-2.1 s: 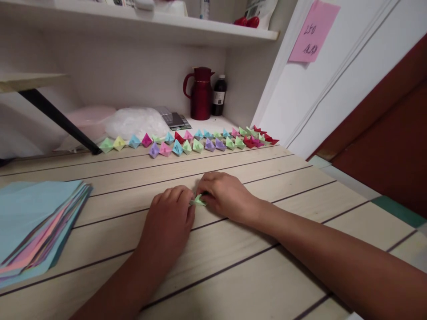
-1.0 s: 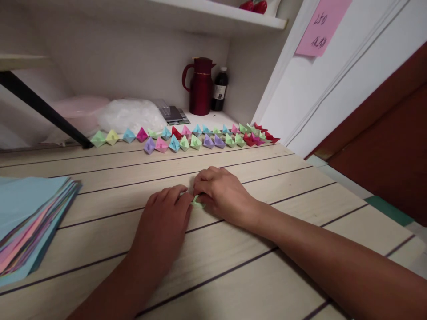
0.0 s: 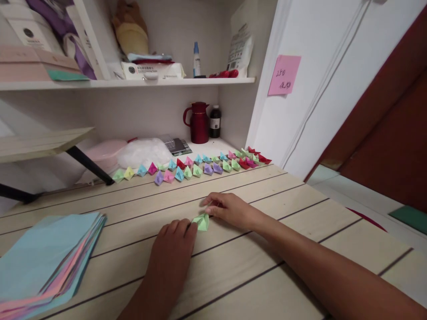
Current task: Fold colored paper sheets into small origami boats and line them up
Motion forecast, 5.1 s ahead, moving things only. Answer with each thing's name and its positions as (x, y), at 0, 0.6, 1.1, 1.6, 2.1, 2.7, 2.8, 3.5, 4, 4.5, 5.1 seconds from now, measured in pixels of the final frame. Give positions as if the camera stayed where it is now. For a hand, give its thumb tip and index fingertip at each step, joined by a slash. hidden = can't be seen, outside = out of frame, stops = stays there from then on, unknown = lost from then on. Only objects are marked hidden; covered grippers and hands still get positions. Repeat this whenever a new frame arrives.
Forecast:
left hand: (189, 236)/(197, 229) (186, 237)/(189, 222) (189, 238)/(199, 225) (188, 232)/(198, 227) (193, 235)/(198, 231) (198, 235)/(199, 235) (196, 234)/(198, 236) (191, 231)/(194, 234) (191, 231)/(196, 236) (187, 228)/(193, 230) (186, 228)/(193, 230)
right hand: (207, 211)/(204, 206) (212, 215)/(204, 207) (214, 221)/(205, 212) (207, 229)/(198, 221) (205, 225)/(203, 224) (205, 227)/(206, 225) (207, 227)/(201, 217) (202, 234)/(208, 229) (200, 232)/(202, 216) (202, 231)/(195, 195) (205, 234)/(196, 216)

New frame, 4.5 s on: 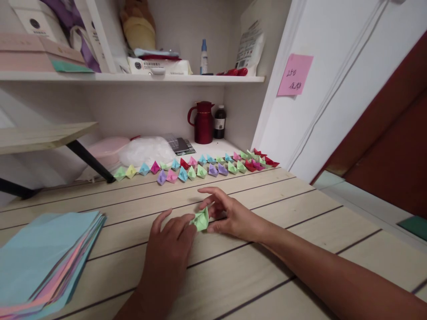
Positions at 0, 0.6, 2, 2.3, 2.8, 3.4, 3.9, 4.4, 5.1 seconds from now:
light green origami boat: (201, 220) (203, 223) (203, 231) (200, 228) (199, 220) (196, 220) (195, 222) (197, 228) (200, 218)
left hand: (191, 233)/(197, 235) (190, 233)/(198, 235) (198, 241)/(200, 234) (196, 236)/(196, 238) (188, 226)/(187, 230) (189, 223)/(186, 230) (192, 221)/(183, 215) (197, 228)/(196, 228) (196, 222)/(195, 222)
right hand: (208, 237)/(200, 196) (211, 240)/(201, 219) (204, 231)/(204, 232) (201, 231)/(202, 231) (207, 207)/(203, 217) (200, 219)/(207, 217) (201, 219)/(203, 205) (203, 226)/(198, 225) (196, 227)/(204, 227)

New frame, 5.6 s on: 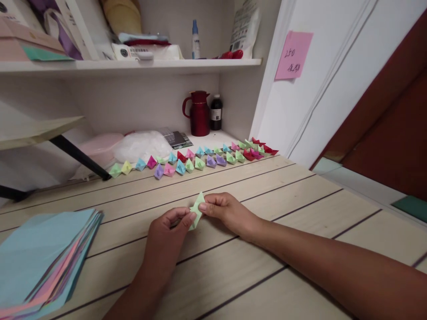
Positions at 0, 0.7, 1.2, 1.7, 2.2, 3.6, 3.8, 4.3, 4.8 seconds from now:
light green origami boat: (197, 210) (197, 205) (199, 209) (199, 212) (199, 217) (198, 216) (198, 214) (205, 218) (207, 221)
left hand: (195, 213)/(195, 214) (193, 212)/(192, 213) (195, 213)/(196, 219) (192, 217)/(194, 222) (194, 225)/(197, 215) (188, 227)/(192, 229) (189, 225)/(192, 228) (195, 227)/(198, 229) (199, 226)/(203, 228)
right hand: (198, 207)/(202, 218) (190, 225)/(195, 229) (191, 225)/(197, 234) (201, 222)/(197, 191) (208, 221)/(205, 210) (209, 210)/(205, 214) (205, 216)/(202, 212) (208, 218)/(206, 220) (205, 215)/(205, 218)

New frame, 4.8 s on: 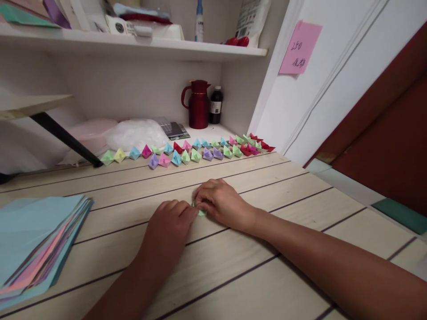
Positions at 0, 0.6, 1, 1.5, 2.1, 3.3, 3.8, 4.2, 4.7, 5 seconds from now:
left hand: (192, 217)/(196, 218) (182, 209)/(183, 203) (188, 219)/(193, 225) (178, 210)/(183, 191) (183, 217)/(192, 215) (184, 219)/(195, 219) (185, 218)/(197, 218) (180, 222)/(186, 210) (179, 217)/(188, 209) (181, 216)/(186, 217)
right hand: (199, 206)/(199, 209) (206, 187)/(208, 193) (203, 193)/(200, 185) (216, 221)/(209, 199) (208, 208)/(203, 208) (208, 218)/(202, 213) (203, 216)/(201, 219) (210, 214)/(205, 210) (208, 205)/(205, 208) (207, 201)/(203, 206)

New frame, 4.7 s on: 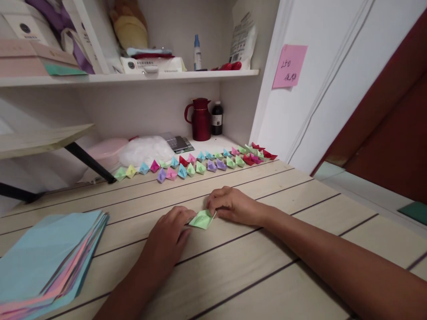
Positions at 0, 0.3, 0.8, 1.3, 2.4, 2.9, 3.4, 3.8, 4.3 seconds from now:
left hand: (188, 229)/(196, 221) (190, 227)/(194, 228) (187, 231)/(194, 233) (190, 230)/(197, 233) (188, 222)/(190, 225) (187, 223)/(191, 217) (183, 224)/(188, 209) (176, 218)/(180, 204) (171, 214)/(175, 206)
right hand: (214, 216)/(212, 220) (213, 213)/(210, 217) (213, 211)/(208, 214) (206, 224)/(203, 217) (216, 214)/(205, 199) (212, 215)/(205, 208) (211, 209)/(202, 207) (210, 221)/(204, 215) (207, 224)/(206, 223)

